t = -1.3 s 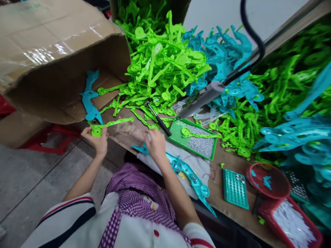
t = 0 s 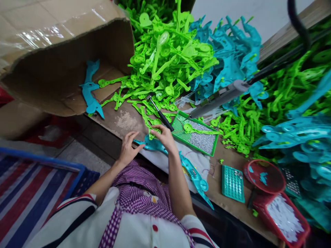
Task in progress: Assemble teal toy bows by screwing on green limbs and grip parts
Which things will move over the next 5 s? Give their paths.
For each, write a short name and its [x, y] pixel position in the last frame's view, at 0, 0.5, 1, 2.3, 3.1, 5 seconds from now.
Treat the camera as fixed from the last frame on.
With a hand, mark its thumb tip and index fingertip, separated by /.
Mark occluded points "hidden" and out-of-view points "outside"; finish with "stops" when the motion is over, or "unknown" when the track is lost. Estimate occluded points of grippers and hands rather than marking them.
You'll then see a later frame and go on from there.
green bow limb: [149, 128] [143, 132] [145, 132] [141, 136] [142, 138] hidden
teal toy bow body: [180, 158] [181, 157] [171, 155] [182, 161] [178, 161] [166, 152]
blue crate with striped liner: hidden hidden hidden hidden [224, 235] outside
left hand: [143, 142]/[138, 131] [144, 145]/[142, 141] [143, 146]/[142, 141] [141, 148]/[139, 147] [147, 141]/[149, 138] unknown
right hand: [146, 129]/[146, 126] [146, 133]/[146, 133] [151, 134]/[147, 133] [160, 134]/[158, 131] [151, 149]/[150, 142] [184, 221]/[185, 223]

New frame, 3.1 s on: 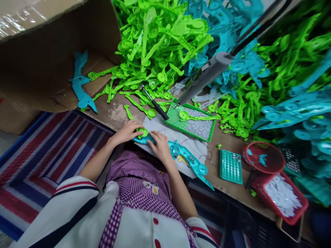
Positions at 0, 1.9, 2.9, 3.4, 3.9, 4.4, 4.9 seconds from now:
green bow limb: [139, 130] hidden [128, 126] [128, 126] [128, 126] [132, 127] [129, 121]
teal toy bow body: [176, 149] [164, 142] [164, 142] [164, 142] [164, 142] [175, 150] [172, 149]
blue crate with striped liner: [220, 215] outside outside outside outside outside outside
right hand: [148, 140]/[147, 133] [186, 207]/[187, 208] [183, 201]/[189, 205] [184, 201]/[186, 204] [191, 199]/[192, 196] [212, 174]/[210, 168] [197, 142]/[191, 139]

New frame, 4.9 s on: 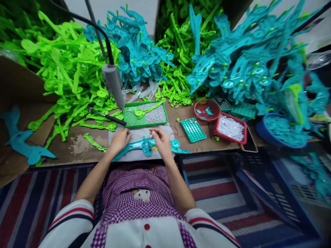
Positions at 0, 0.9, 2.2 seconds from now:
green bow limb: [98, 145] [102, 147] [100, 153]
left hand: [131, 134]/[130, 134] [129, 157]/[130, 151] [112, 179]/[113, 181]
right hand: [150, 129]/[147, 129] [133, 164]/[138, 174] [124, 181]/[123, 176]

